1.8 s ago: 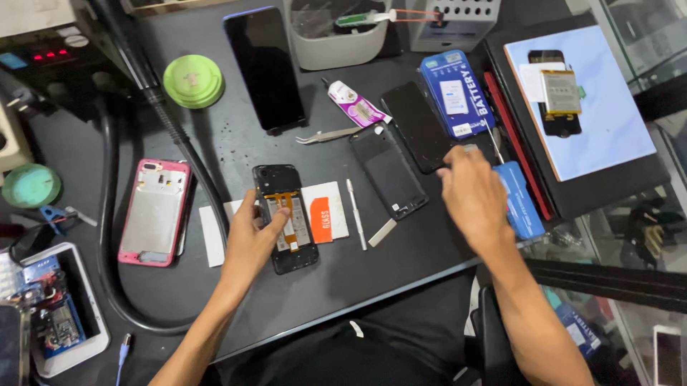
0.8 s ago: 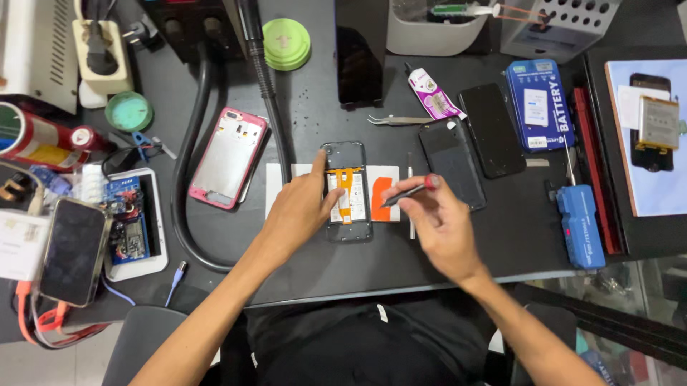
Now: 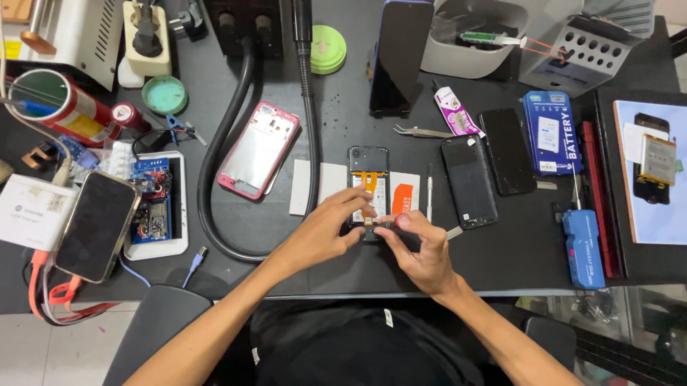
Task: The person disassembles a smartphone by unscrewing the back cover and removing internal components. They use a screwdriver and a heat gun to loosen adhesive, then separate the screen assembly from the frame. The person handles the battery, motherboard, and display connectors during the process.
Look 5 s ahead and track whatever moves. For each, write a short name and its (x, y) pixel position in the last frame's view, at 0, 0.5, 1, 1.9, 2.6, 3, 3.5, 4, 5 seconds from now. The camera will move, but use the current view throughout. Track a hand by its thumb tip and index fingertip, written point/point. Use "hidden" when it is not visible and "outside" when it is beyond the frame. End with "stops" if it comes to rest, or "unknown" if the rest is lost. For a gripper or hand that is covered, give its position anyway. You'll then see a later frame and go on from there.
black precision screwdriver with red cap: (391, 224) (382, 220) (389, 214) (383, 222) (381, 232) (381, 226) (405, 210) (546, 156) (299, 186)
left hand: (362, 235)/(371, 216) (369, 242)/(374, 210) (367, 245)/(370, 223) (365, 243)/(375, 218) (361, 244)/(370, 224) (365, 242)/(375, 213) (380, 228)/(380, 215) (461, 193)/(458, 186) (233, 159)/(172, 134)
right hand: (381, 233)/(407, 218) (386, 229)/(384, 222) (396, 220)/(400, 210) (380, 231)/(386, 220) (370, 245)/(387, 232) (382, 236)/(387, 225) (410, 216)/(417, 202) (564, 152)/(592, 151) (290, 191)/(274, 170)

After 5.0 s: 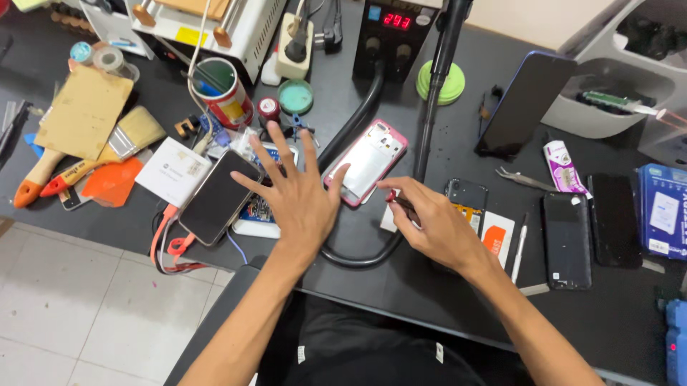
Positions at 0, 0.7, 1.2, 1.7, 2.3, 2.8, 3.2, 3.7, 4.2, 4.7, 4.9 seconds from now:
black precision screwdriver with red cap: (404, 204) (530, 238) (521, 271) (517, 273) (503, 266) (504, 263) (508, 270) (500, 268) (532, 259) (642, 259) (641, 258)
left hand: (343, 164)/(301, 130) (452, 237)/(453, 205) (465, 256)/(484, 250) (468, 256)/(480, 253) (471, 264)/(479, 255) (469, 266)/(482, 258) (468, 269)/(477, 260) (467, 267)/(479, 257) (480, 263)/(485, 254) (455, 260)/(483, 254) (460, 262)/(482, 255)
right hand: (394, 206)/(384, 184) (524, 244)/(538, 229) (525, 277)/(554, 277) (511, 278)/(537, 276) (497, 269)/(516, 264) (490, 272)/(517, 263) (496, 272)/(521, 264) (499, 270)/(513, 264) (551, 266)/(565, 261) (669, 263)/outside (670, 263)/outside

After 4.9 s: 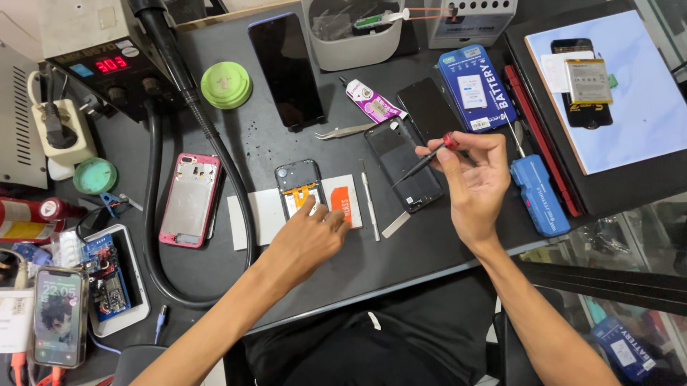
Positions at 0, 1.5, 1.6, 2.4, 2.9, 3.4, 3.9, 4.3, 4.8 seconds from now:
opened black smartphone with exposed battery and orange flex cables: (304, 198) (307, 203) (307, 203) (309, 212) (304, 200) stops
black precision screwdriver with red cap: (425, 160) (450, 139) (448, 140) (388, 181) (353, 212) (362, 200) (348, 220) (347, 220) (340, 225)
left hand: (321, 238)/(338, 221) (395, 164)/(396, 160) (395, 164)/(398, 160) (314, 269)/(318, 223) (343, 235)/(320, 199) (318, 226)/(323, 211) (324, 230)/(326, 218) (330, 239)/(330, 229) (334, 239)/(332, 229)
right hand: (444, 152)/(456, 140) (465, 128)/(477, 118) (463, 130)/(474, 118) (403, 166)/(415, 151) (364, 213)/(372, 200) (371, 200)/(380, 191) (352, 224)/(357, 215) (349, 224)/(354, 215) (340, 231)/(346, 221)

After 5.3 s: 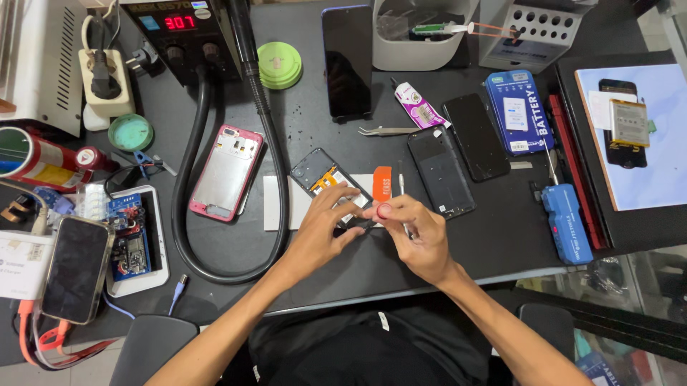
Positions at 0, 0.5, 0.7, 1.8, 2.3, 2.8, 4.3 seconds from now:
right hand: (381, 219)/(384, 211) (389, 216)/(399, 208) (385, 219)/(394, 210) (382, 217)/(385, 210) (376, 226)/(387, 214) (377, 223)/(386, 216) (386, 216)/(392, 202)

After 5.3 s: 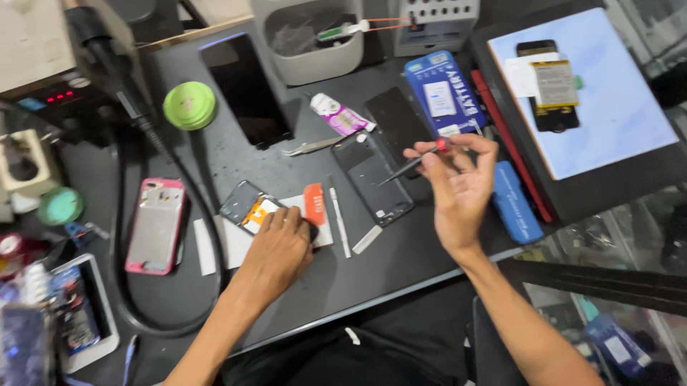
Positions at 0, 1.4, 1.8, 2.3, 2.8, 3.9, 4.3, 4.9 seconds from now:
black precision screwdriver with red cap: (412, 165) (283, 253) (286, 249) (270, 263) (263, 269) (268, 259) stops
left hand: (306, 250)/(300, 235) (285, 278)/(274, 246) (282, 276)/(276, 247) (281, 276)/(277, 247) (279, 278)/(274, 250) stops
right hand: (429, 158)/(452, 139) (292, 257)/(291, 247) (295, 255)/(293, 244) (267, 272)/(270, 264) (264, 278)/(268, 263) (275, 264)/(272, 256) stops

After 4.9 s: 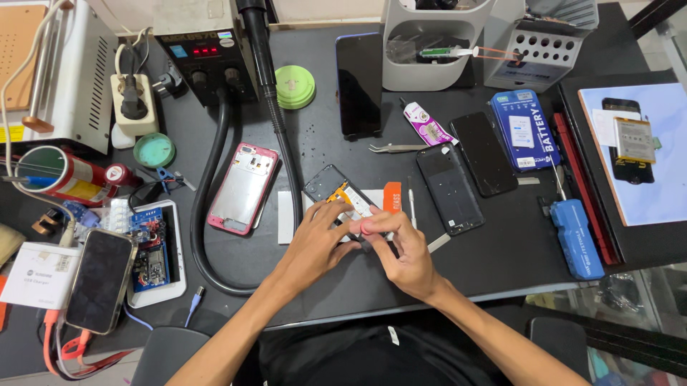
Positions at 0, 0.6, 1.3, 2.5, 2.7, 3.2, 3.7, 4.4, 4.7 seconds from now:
opened black smartphone with exposed battery and orange flex cables: (346, 203) (345, 202) (345, 203) (347, 205) (349, 205) (346, 198) (346, 198) (359, 216) (361, 216)
black precision screwdriver with red cap: (363, 231) (364, 236) (363, 232) (384, 218) (422, 203) (513, 191) (516, 188) (466, 202) (443, 205)
left hand: (357, 249)/(357, 224) (356, 248)/(359, 224) (358, 249)/(359, 227) (357, 246)/(357, 235) (354, 244)/(357, 233) (419, 210)/(419, 198) (423, 188)/(421, 175) (366, 221)/(339, 191) (373, 234)/(346, 194)
right hand: (366, 238)/(370, 230) (361, 243)/(368, 233) (366, 240)/(368, 231) (391, 219)/(396, 207) (433, 202)/(440, 189) (527, 186)/(546, 176) (524, 187)/(543, 176) (483, 192)/(500, 179) (458, 199)/(476, 186)

